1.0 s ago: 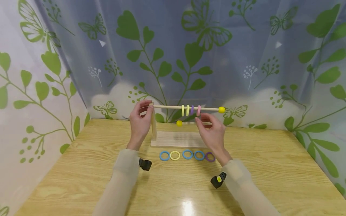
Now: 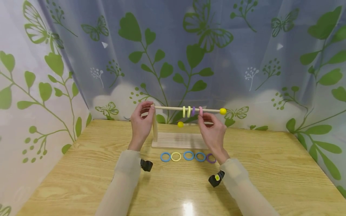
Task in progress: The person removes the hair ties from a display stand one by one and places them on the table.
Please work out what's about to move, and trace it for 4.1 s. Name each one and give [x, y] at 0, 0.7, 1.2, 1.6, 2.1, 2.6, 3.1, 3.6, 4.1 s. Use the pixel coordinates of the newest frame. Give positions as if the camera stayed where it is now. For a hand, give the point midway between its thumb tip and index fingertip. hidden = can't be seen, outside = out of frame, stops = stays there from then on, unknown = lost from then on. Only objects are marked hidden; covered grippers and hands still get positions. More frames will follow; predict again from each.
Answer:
pink hair tie: [201, 112] [205, 111] [209, 111] [211, 111] [216, 111] [218, 110] [220, 110] [224, 111] [228, 113]
right hand: [198, 115] [203, 114] [207, 114] [210, 113] [213, 113] [216, 113] [219, 112] [222, 113] [226, 115]

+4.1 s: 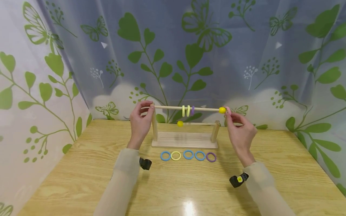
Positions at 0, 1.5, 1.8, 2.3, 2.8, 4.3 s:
pink hair tie: [228, 112] [221, 130] [217, 133] [207, 140] [199, 146] [180, 164]
right hand: [225, 114] [223, 128] [219, 131] [209, 138] [201, 143] [182, 156]

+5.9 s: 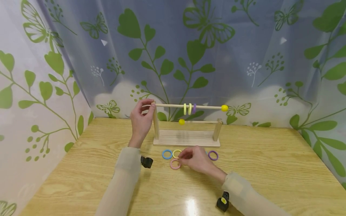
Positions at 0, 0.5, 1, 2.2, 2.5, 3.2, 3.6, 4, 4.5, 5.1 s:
purple hair tie: [195, 109] [195, 109] [195, 109] [195, 109] [195, 109] [195, 108] [195, 109] [196, 108] [199, 108] [205, 108]
right hand: [178, 157] [181, 151] [184, 145] [192, 121] [193, 116] [192, 113] [194, 112] [195, 112] [199, 112] [204, 111]

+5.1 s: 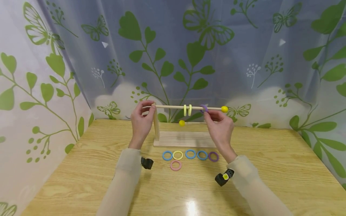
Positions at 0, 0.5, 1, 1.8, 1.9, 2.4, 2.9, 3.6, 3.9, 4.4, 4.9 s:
purple hair tie: [205, 109] [206, 108] [210, 108] [216, 108] [217, 108] [218, 108] [221, 109] [226, 110] [228, 110] [230, 113] [228, 120]
right hand: [204, 112] [205, 112] [209, 111] [214, 111] [215, 111] [217, 111] [219, 112] [224, 112] [226, 113] [228, 116] [228, 121]

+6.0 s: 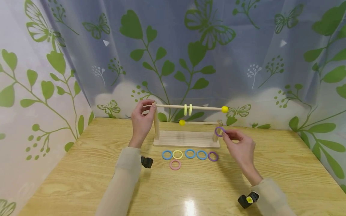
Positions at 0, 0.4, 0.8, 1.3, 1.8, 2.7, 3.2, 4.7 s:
purple hair tie: [220, 131] [215, 135] [211, 139] [207, 143] [203, 147] [192, 153] [189, 158] [186, 162]
right hand: [221, 132] [217, 134] [214, 136] [210, 140] [205, 144] [195, 149] [191, 153] [192, 152]

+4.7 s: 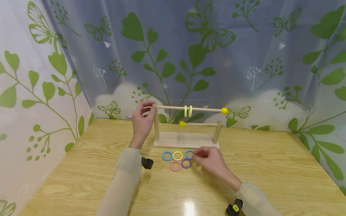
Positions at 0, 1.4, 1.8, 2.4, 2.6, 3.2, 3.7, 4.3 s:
right hand: [192, 154] [195, 130] [193, 124] [191, 118] [190, 117] [189, 114] [192, 114] [196, 114]

